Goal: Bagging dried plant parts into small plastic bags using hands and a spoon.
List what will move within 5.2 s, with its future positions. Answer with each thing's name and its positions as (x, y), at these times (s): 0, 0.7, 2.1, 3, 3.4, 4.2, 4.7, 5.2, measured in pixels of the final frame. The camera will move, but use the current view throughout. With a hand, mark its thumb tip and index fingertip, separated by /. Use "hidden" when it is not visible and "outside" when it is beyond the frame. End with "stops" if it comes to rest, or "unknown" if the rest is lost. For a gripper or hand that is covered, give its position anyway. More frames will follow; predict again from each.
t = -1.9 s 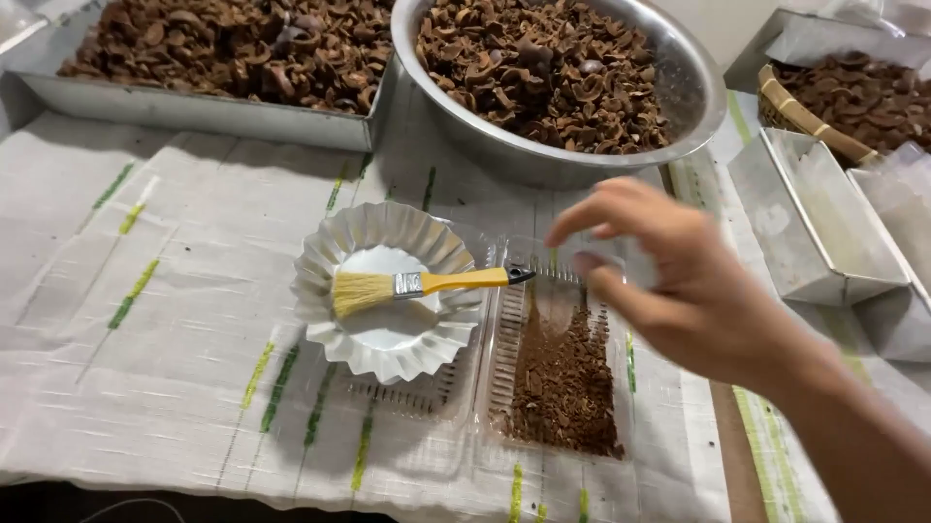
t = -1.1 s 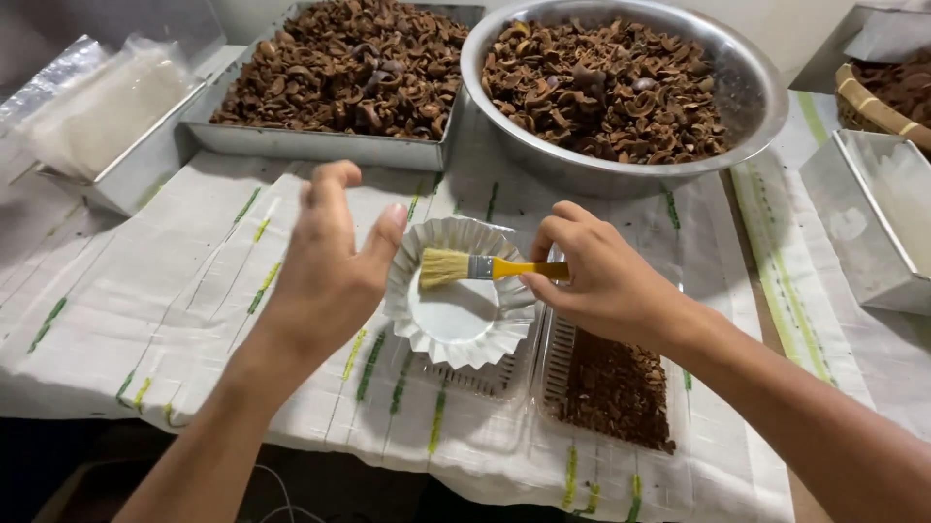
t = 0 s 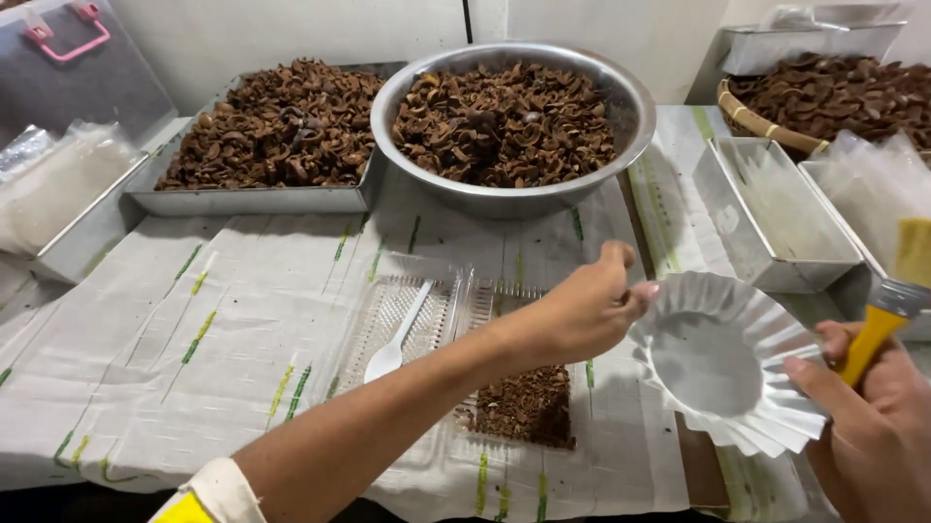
yellow-handled paintbrush: (890, 312) (842, 384) (764, 344) (646, 368) (417, 325) (359, 310) (327, 301) (327, 301)
fluted metal tin: (727, 363) (718, 388) (637, 367) (548, 351) stops
clear plastic clamshell container with brown crumbs: (457, 360) (457, 360) (344, 330) (343, 317) (317, 321) (312, 318) (286, 320) (286, 320)
white plastic spoon: (400, 337) (400, 337) (297, 300) (258, 325) (204, 333) (204, 328) (166, 337) (158, 345)
left hand: (648, 286)/(641, 276) (376, 298)/(369, 262) (305, 312)/(301, 328) (270, 352)/(261, 338) (221, 345)/(223, 341) (232, 344)/(235, 343) (198, 352)/(195, 356) (182, 350)/(175, 346)
right hand: (793, 363)/(824, 359) (793, 378)/(817, 369) (746, 386)/(751, 380) (667, 403)/(664, 392) (432, 354)/(459, 367) (400, 331)/(408, 329) (379, 321)/(365, 278) (605, 296)/(600, 279)

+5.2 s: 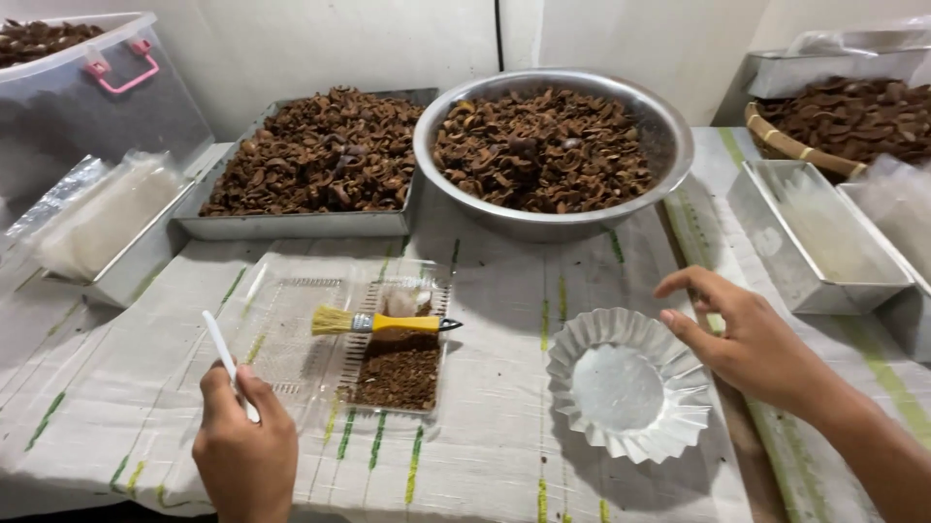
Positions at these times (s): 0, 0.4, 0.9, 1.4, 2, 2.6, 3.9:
fluted metal tin: (628, 384) (628, 384) (628, 384) (628, 384) (590, 356) (570, 327) (575, 309)
white plastic spoon: (231, 368) (418, 344) (623, 282) (600, 248) (646, 155) (616, 170) (609, 254)
left hand: (248, 372)/(240, 368) (423, 371)/(433, 369) (611, 303)/(612, 313) (551, 272)/(549, 273) (551, 304)/(540, 317) (514, 299)/(523, 312) (519, 274)/(522, 301)
right hand: (661, 317)/(653, 301) (660, 338)/(649, 320) (635, 319)/(622, 270) (641, 249)/(634, 239) (654, 166)/(636, 149) (613, 179)/(590, 173) (627, 259)/(603, 265)

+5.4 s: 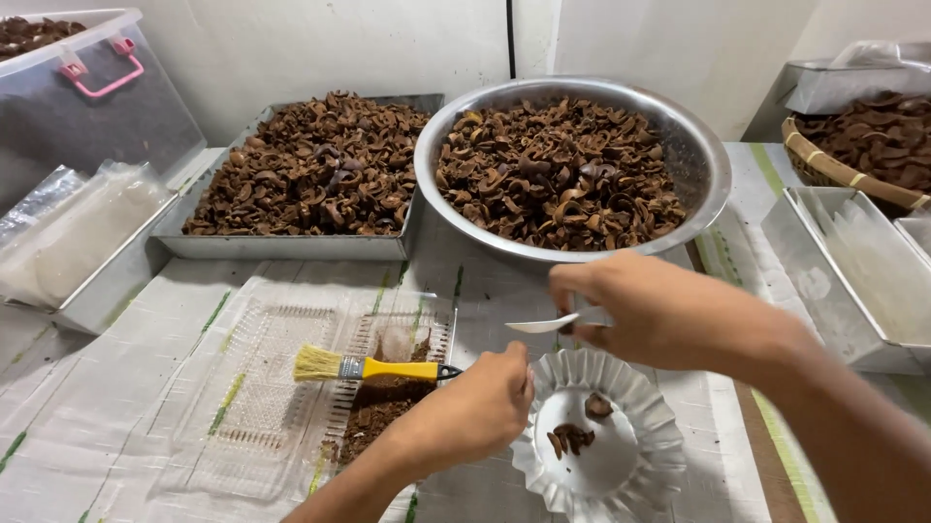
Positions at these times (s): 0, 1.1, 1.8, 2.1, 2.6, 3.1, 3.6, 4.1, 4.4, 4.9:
fluted metal tin: (596, 436) (566, 394) (576, 396) stops
white plastic spoon: (567, 320) (691, 177) (664, 201) (676, 200) hidden hidden hidden (583, 181) (568, 185) (612, 279)
left hand: (531, 387)/(534, 409) (482, 388)/(505, 344) (490, 378)/(511, 348) (492, 374)/(514, 356) (494, 373)/(513, 353) (493, 375)/(513, 355) (492, 372)/(515, 359) (495, 374)/(514, 357) (496, 375)/(520, 365) (496, 378)/(520, 368)
right hand: (580, 347)/(576, 333) (697, 165)/(710, 183) (673, 196)/(680, 213) (668, 208)/(682, 222) (650, 209)/(624, 202) (636, 203)/(637, 232) (632, 203)/(620, 218) (578, 182)/(593, 204) (584, 176)/(594, 210) (620, 284)/(601, 308)

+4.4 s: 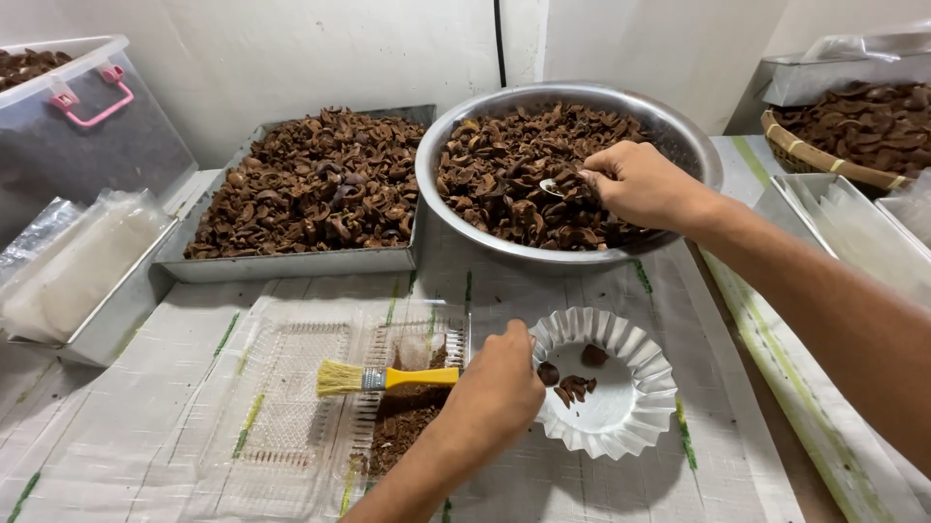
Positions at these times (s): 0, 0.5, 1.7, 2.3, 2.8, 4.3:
white plastic spoon: (570, 185) (623, 270) (646, 229) hidden hidden (584, 215)
left hand: (516, 372)/(538, 360) (517, 374)/(539, 363) (520, 380)/(539, 361) (535, 375)/(532, 357) (529, 367)/(529, 355) (524, 368)/(521, 352)
right hand: (585, 175)/(597, 207) (631, 274)/(613, 299) (656, 200)/(679, 213) (610, 230)/(604, 242) (592, 219)/(573, 227) (598, 200)/(576, 217)

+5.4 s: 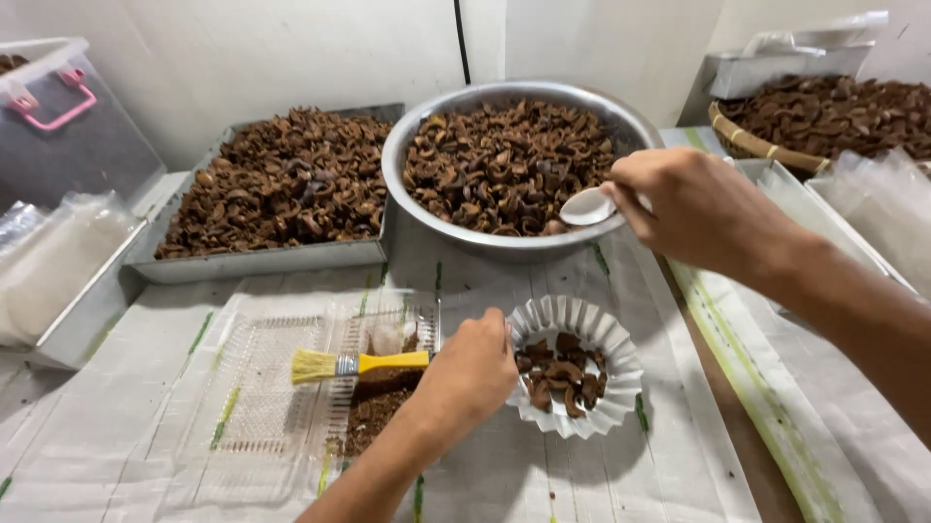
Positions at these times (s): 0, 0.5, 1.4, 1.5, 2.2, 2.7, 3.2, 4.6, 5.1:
white plastic spoon: (611, 198) (621, 137) hidden hidden (549, 166) (575, 243) (594, 214) hidden hidden
left hand: (500, 352)/(513, 360) (499, 346)/(512, 352) (492, 346)/(503, 339) (490, 346)/(503, 339) (491, 344)/(504, 343) (482, 348)/(498, 333) (480, 354)/(502, 331) stops
right hand: (617, 194)/(635, 220) (617, 131)/(629, 153) (561, 173)/(557, 195) (557, 170)/(549, 193) (549, 159)/(584, 180) (583, 242)/(602, 266) (615, 206)/(633, 214) (570, 185)/(557, 179) (559, 175)/(546, 190)

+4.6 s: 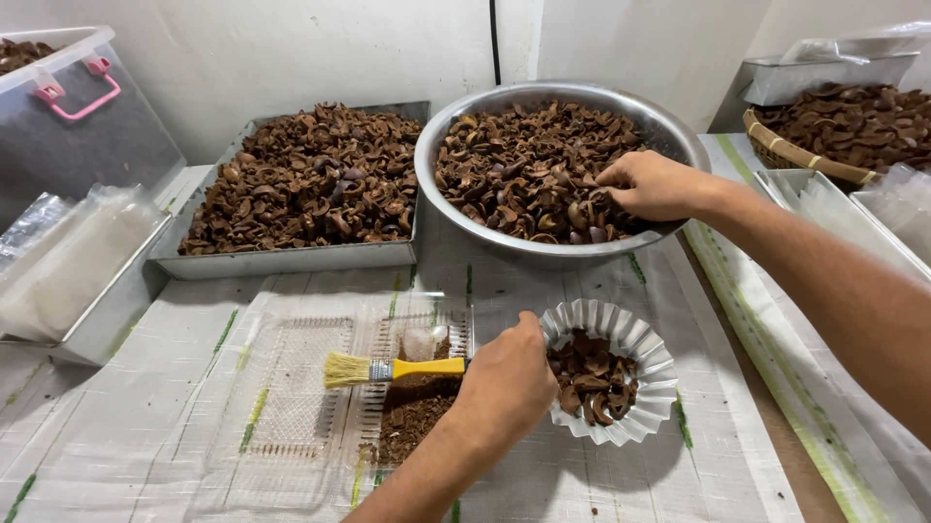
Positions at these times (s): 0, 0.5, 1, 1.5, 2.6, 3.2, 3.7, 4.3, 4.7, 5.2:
white plastic spoon: hidden hidden (600, 180) (623, 299) hidden hidden (583, 186) (627, 264) (649, 190) (574, 182)
right hand: (607, 191)/(591, 185) (598, 181)/(582, 196) (591, 168)/(617, 195) (641, 292)/(648, 308) (584, 212)/(600, 231) (588, 190)/(591, 215) (604, 176)/(620, 202) (647, 262)/(651, 260) (664, 191)/(674, 203) (579, 192)/(595, 213)

